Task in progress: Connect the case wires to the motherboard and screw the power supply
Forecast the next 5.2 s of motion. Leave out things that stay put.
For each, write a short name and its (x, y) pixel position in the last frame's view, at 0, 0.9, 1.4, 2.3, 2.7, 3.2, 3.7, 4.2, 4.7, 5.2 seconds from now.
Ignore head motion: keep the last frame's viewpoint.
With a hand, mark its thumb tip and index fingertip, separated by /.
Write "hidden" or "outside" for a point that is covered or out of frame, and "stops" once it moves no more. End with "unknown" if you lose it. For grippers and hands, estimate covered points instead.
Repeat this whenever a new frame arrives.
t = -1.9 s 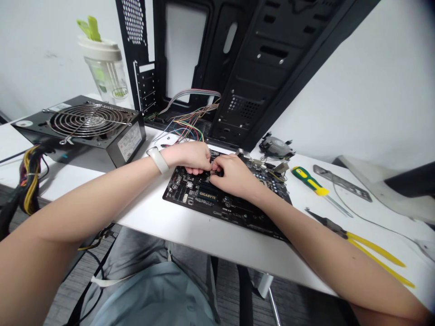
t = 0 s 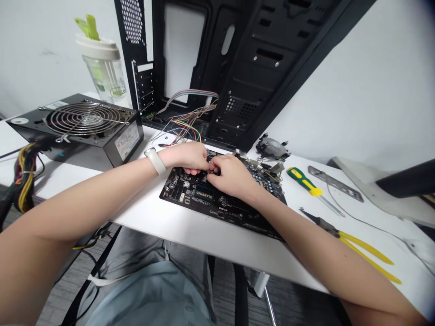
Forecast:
silver coin cell battery: hidden (277, 147) (288, 180) (292, 181) (295, 183) (295, 183) (295, 183) (295, 183) hidden hidden
left hand: (209, 172)/(201, 173) (208, 164)/(200, 172) (210, 165)/(201, 170) (218, 164)/(209, 170) (225, 218)/(240, 183) (226, 222)/(233, 197) (226, 221)/(232, 198) (227, 221)/(232, 199) (228, 221)/(233, 199) (227, 221)/(235, 200)
right hand: (211, 175)/(211, 176) (278, 152)/(270, 146) (292, 185)/(287, 184) (277, 172)/(268, 177) (256, 196)/(244, 195) (248, 198)/(242, 198) (249, 202)/(244, 203) (252, 203)/(246, 204) (263, 184)/(267, 192) (262, 179)/(263, 168)

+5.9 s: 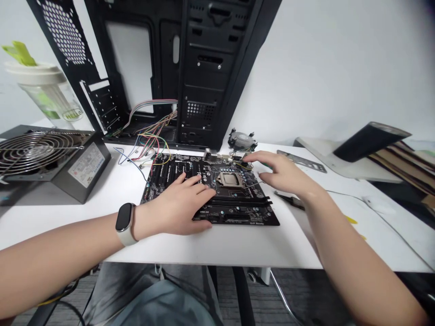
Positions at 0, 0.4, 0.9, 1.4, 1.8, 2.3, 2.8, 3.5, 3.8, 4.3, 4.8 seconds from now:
metal CPU socket retention bracket with lever: (231, 179) (254, 173) (253, 178) stops
left hand: (209, 223)/(213, 197) (209, 224)/(213, 196) (208, 224)/(214, 195) (208, 224)/(214, 190) (206, 222)/(210, 195) (208, 221)/(215, 176) (209, 206)/(213, 166) (172, 219)/(174, 192) (170, 217)/(173, 191) (165, 213)/(170, 188) (166, 211)/(172, 190)
right hand: (264, 173)/(243, 162) (259, 176)/(245, 152) (268, 158)/(261, 149) (262, 158)/(254, 152) (261, 157)/(254, 153) (233, 160)/(229, 161) (241, 161)/(234, 158) (196, 219)/(185, 195) (195, 215)/(186, 201) (204, 207)/(199, 181) (208, 201)/(204, 176)

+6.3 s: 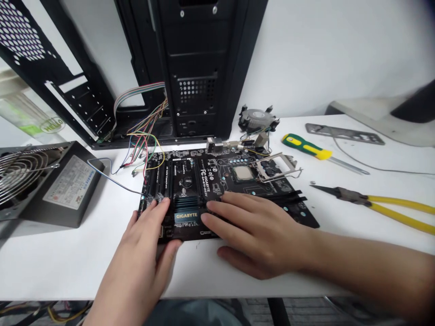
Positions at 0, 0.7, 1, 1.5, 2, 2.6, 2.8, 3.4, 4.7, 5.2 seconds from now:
left hand: (167, 233)/(169, 200) (168, 232)/(170, 201) (169, 234)/(168, 202) (169, 234)/(172, 204) (172, 235)/(175, 208) (176, 237)/(176, 208) stops
right hand: (220, 245)/(202, 219) (216, 257)/(195, 232) (222, 233)/(211, 221) (224, 237)/(217, 231) (220, 237)/(218, 232) (234, 225)/(224, 218) (278, 162)/(273, 138) (285, 190)/(275, 133) (299, 176)/(289, 133) (302, 186)/(285, 139)

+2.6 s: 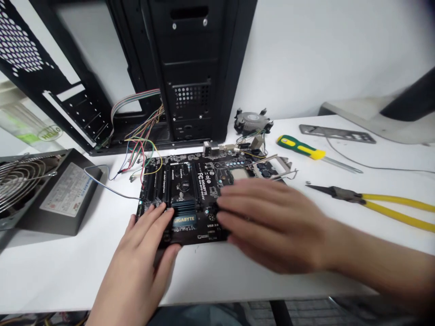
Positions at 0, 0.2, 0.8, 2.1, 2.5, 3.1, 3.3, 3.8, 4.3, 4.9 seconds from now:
left hand: (174, 241)/(174, 212) (175, 241)/(174, 211) (175, 242)/(172, 213) (176, 241)/(174, 211) (177, 240)/(173, 212) (178, 241)/(174, 211) (178, 242)/(174, 213) (179, 244)/(175, 214) (178, 250)/(176, 219) (170, 248)/(161, 205)
right hand: (231, 227)/(221, 220) (271, 163)/(266, 141) (282, 190)/(269, 135) (294, 176)/(283, 134) (298, 186)/(279, 141) unknown

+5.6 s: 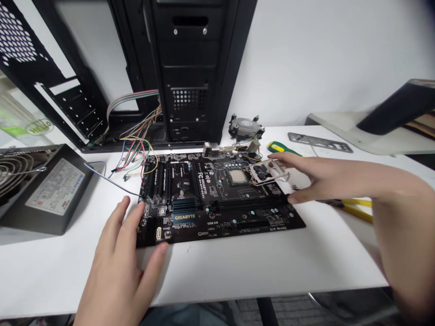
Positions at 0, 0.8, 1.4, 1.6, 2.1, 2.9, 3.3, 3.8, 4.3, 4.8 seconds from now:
left hand: (157, 243)/(143, 202) (161, 244)/(151, 208) (152, 239)/(120, 199) (153, 239)/(132, 200) (158, 242)/(145, 205) (153, 243)/(120, 202) (157, 241)/(133, 198) (159, 243)/(142, 201) (161, 242)/(150, 205) (162, 243)/(154, 208)

